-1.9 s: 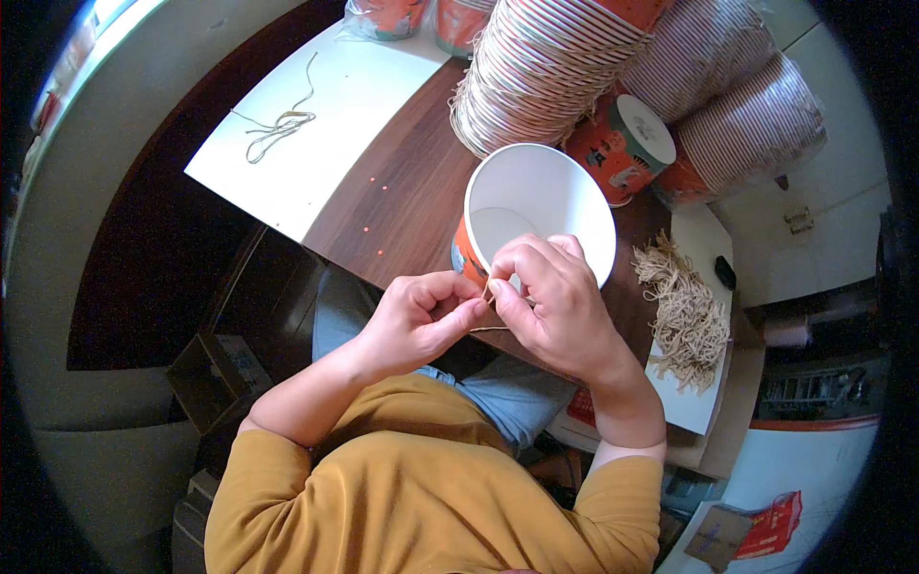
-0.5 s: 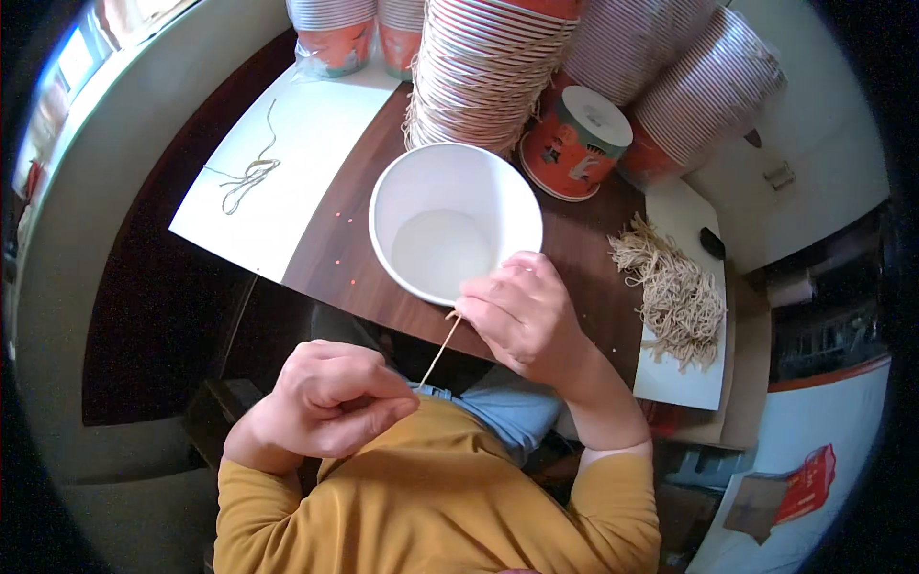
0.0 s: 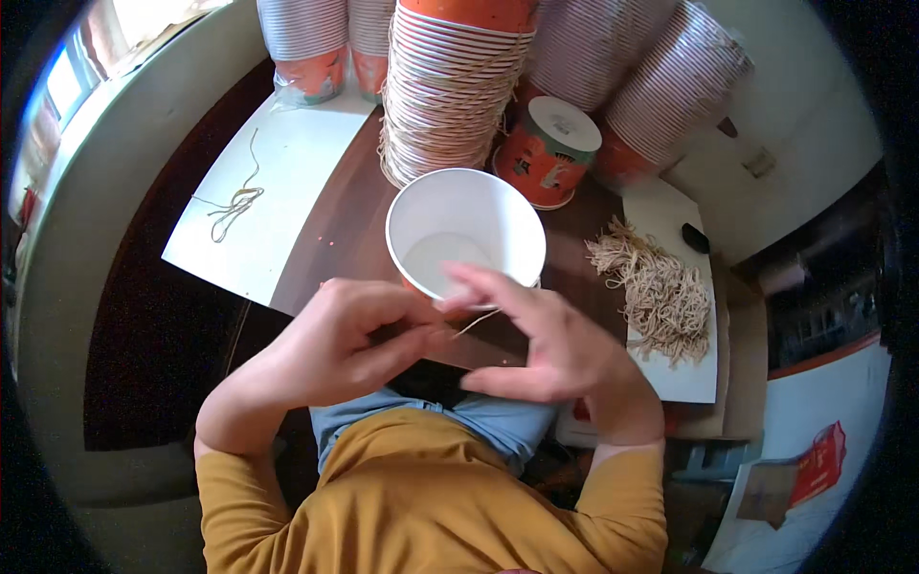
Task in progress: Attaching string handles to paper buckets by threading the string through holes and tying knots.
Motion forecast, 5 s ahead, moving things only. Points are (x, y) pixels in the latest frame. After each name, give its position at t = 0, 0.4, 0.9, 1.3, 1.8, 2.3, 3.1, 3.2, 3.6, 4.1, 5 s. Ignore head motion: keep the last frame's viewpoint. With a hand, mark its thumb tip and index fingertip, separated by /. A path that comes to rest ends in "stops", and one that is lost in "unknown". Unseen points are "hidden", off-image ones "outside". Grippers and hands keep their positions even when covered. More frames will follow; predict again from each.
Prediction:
orange paper bucket with white inside: (465, 238) (465, 238) (465, 238) (458, 246) (438, 268) (436, 281) (482, 297) (481, 298) (483, 297) (484, 298) (489, 303)
tan twine string: (478, 320) (514, 225) (447, 222) (535, 285) (489, 332) (488, 345) (432, 246) (432, 246) (430, 245) (429, 245) (423, 249)
left hand: (423, 333)/(424, 330) (400, 268)/(401, 283) (426, 215)/(423, 237) (404, 194)/(398, 201) (397, 202)/(398, 197) (391, 220)/(384, 214) (403, 247)/(413, 244) (402, 249)/(412, 243) (404, 250)/(416, 233) (405, 251)/(418, 236) (404, 255)/(404, 249)
right hand: (481, 363)/(454, 287) (588, 197)/(574, 213) (413, 238)/(401, 199) (467, 188)/(472, 189) (470, 213)/(478, 211) (475, 226)/(481, 225) (449, 251)/(459, 256) (448, 249)/(458, 255) (445, 247)/(454, 254) (446, 243)/(453, 251) (438, 249)/(441, 255)

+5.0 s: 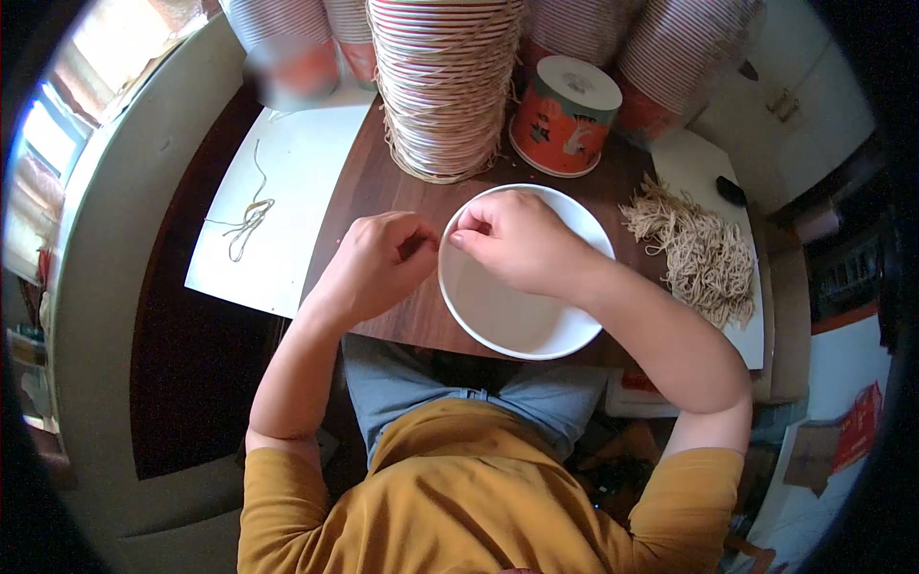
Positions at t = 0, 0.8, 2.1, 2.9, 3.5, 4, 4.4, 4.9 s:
orange paper bucket with white inside: (523, 290) (517, 238) (520, 249) (423, 214) (404, 215) stops
tan twine string: (444, 240) (513, 309) (484, 312) (424, 287) (421, 276) (427, 276) (424, 278) (408, 259)
left hand: (424, 249)/(424, 242) (475, 285)/(487, 281) (465, 337)/(471, 327) (426, 307)/(417, 301) (422, 311)/(417, 301) (421, 314)/(414, 309) (411, 312)/(410, 308) (402, 308)/(404, 304)
right hand: (460, 237)/(465, 243) (550, 325)/(559, 309) (501, 358)/(506, 348) (445, 313)/(424, 300) (450, 294)/(429, 288) (454, 290)/(436, 288) (458, 290)/(444, 290) (460, 283)/(447, 282)

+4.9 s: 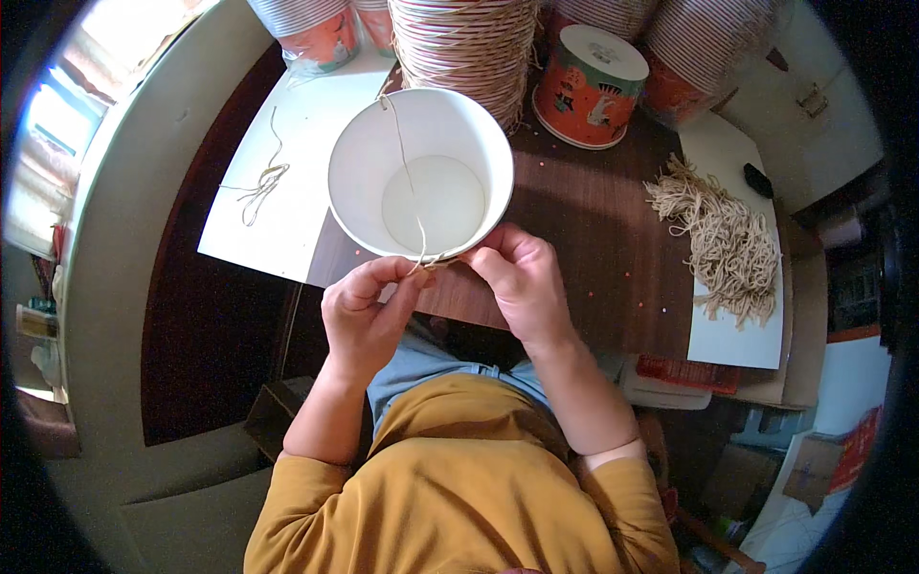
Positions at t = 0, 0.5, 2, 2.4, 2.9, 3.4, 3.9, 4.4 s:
orange paper bucket with white inside: (421, 177) (435, 160) (436, 158) (424, 162) (424, 161) (425, 161) stops
tan twine string: (419, 222) (417, 217) (429, 220) (416, 217) (414, 216) (432, 212) (426, 205) (431, 224)
left hand: (411, 273)/(414, 269) (418, 271)/(419, 267) (407, 263)/(405, 261) (422, 267)/(417, 265) (418, 259)/(414, 262) (435, 255)/(431, 241) (421, 242)/(425, 244) (420, 259)/(429, 263)
right hand: (473, 249)/(460, 248) (461, 251)/(445, 254) (466, 233)/(451, 231) (454, 234)/(435, 235) (455, 237)/(443, 237) (453, 236)/(438, 241) (456, 234)/(445, 235) (469, 236)/(454, 235)

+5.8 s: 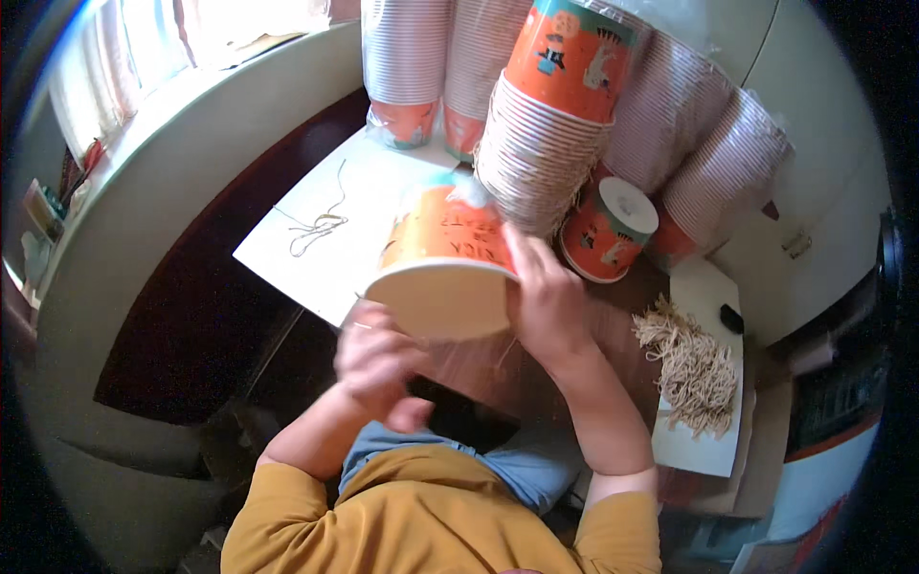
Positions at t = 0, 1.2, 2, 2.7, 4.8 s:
orange paper bucket with white inside: (445, 258) (584, 57) (570, 80) stops
short stack of orange paper buckets: (607, 230) (607, 230) (632, 204) (671, 273) (625, 228)
left hand: (431, 402)/(421, 361) (533, 39)/(548, 50) (578, 261)/(576, 256) (609, 280)/(615, 276) (576, 244)/(578, 251)
right hand: (511, 270)/(512, 228) (566, 111)/(618, 83) (657, 219)/(668, 215) (722, 262)/(724, 258) (689, 367)/(679, 353)

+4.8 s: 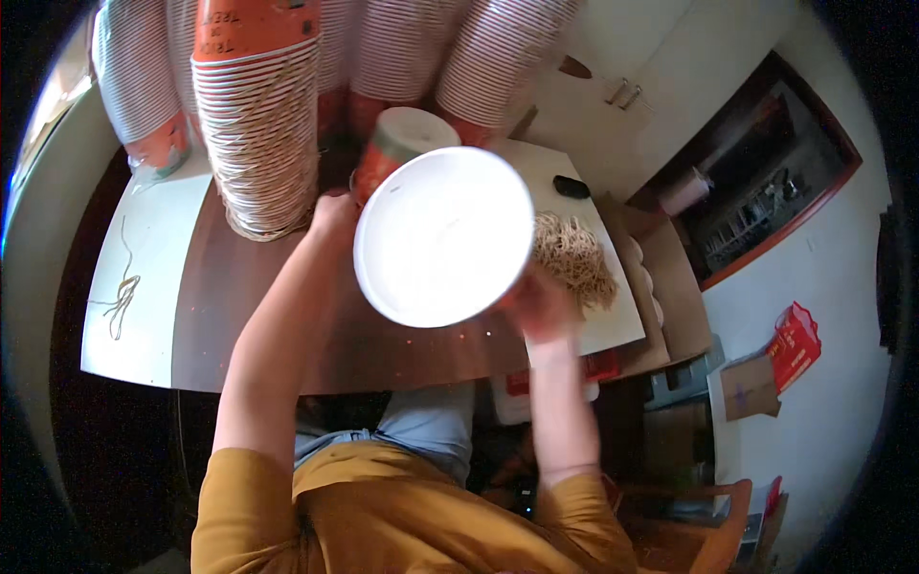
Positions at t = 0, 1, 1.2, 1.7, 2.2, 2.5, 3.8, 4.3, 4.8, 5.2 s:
short stack of orange paper buckets: (402, 143) (389, 162) stops
orange paper bucket with white inside: (444, 237) (329, 284) stops
tan twine string: hidden hidden hidden hidden (559, 194) (622, 199) (520, 182) (434, 155) (56, 248) (135, 272)
tan twine string: hidden hidden hidden hidden hidden (553, 247) (468, 307) stops
left hand: (356, 183)/(362, 189) (294, 357)/(308, 334) (298, 341)/(304, 306) (303, 338)/(307, 313) (319, 292)/(327, 270) (344, 277)/(351, 260) (420, 211)/(416, 196) (354, 89)/(352, 95) unknown
right hand: (532, 257)/(514, 247) (508, 218)/(508, 221) (522, 184)/(526, 184) (516, 246)/(521, 239) (586, 152)/(576, 160) (666, 134)/(648, 134) (526, 166)/(528, 165) (448, 126)/(438, 105) (509, 195)/(500, 190) (527, 218)/(518, 218)

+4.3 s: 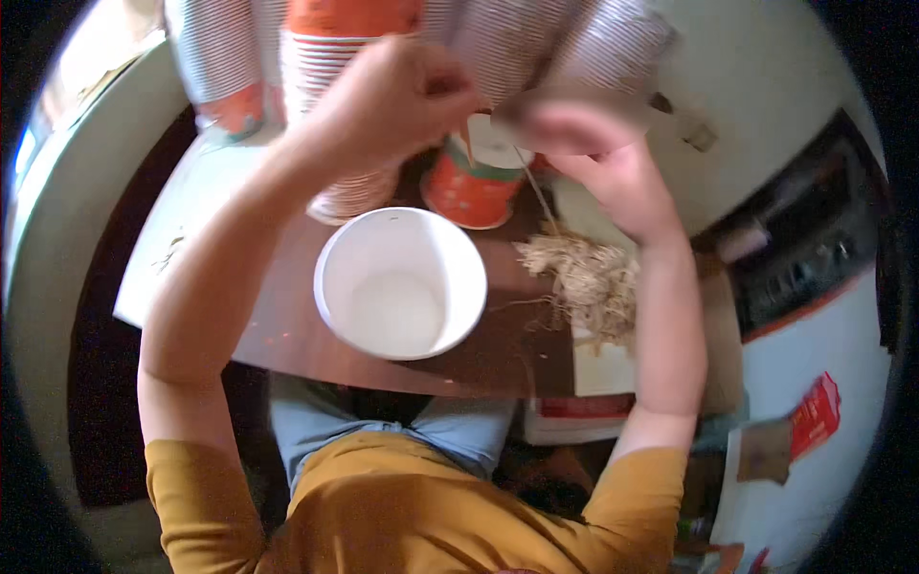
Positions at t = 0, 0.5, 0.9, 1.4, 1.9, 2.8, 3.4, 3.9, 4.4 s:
orange paper bucket with white inside: (401, 283) (401, 283) (401, 283) (401, 283) (401, 283) (401, 283) (401, 283) (401, 283) (435, 292)
tan twine string: (528, 175) (111, 194) (191, 228) stops
tan twine string: (531, 309) (531, 309) (531, 309) (531, 309) (530, 329) (492, 365) (484, 337) (492, 352) (503, 343)
left hand: (467, 96)/(461, 100) (99, 107)/(99, 105) (171, 232)/(157, 211) (148, 197)/(144, 179) (407, 457)/(415, 442) (458, 420)/(459, 411) (417, 410)/(423, 395) (388, 280)/(394, 261) (371, 264)/(372, 251)
right hand: (553, 152)/(544, 128) (591, 226)/(581, 219) (602, 251)/(593, 249) (581, 313)/(582, 308) (536, 394)/(549, 383) (482, 419)/(488, 360) (444, 396)/(444, 389) (455, 284)/(456, 279) (422, 232)/(428, 226)

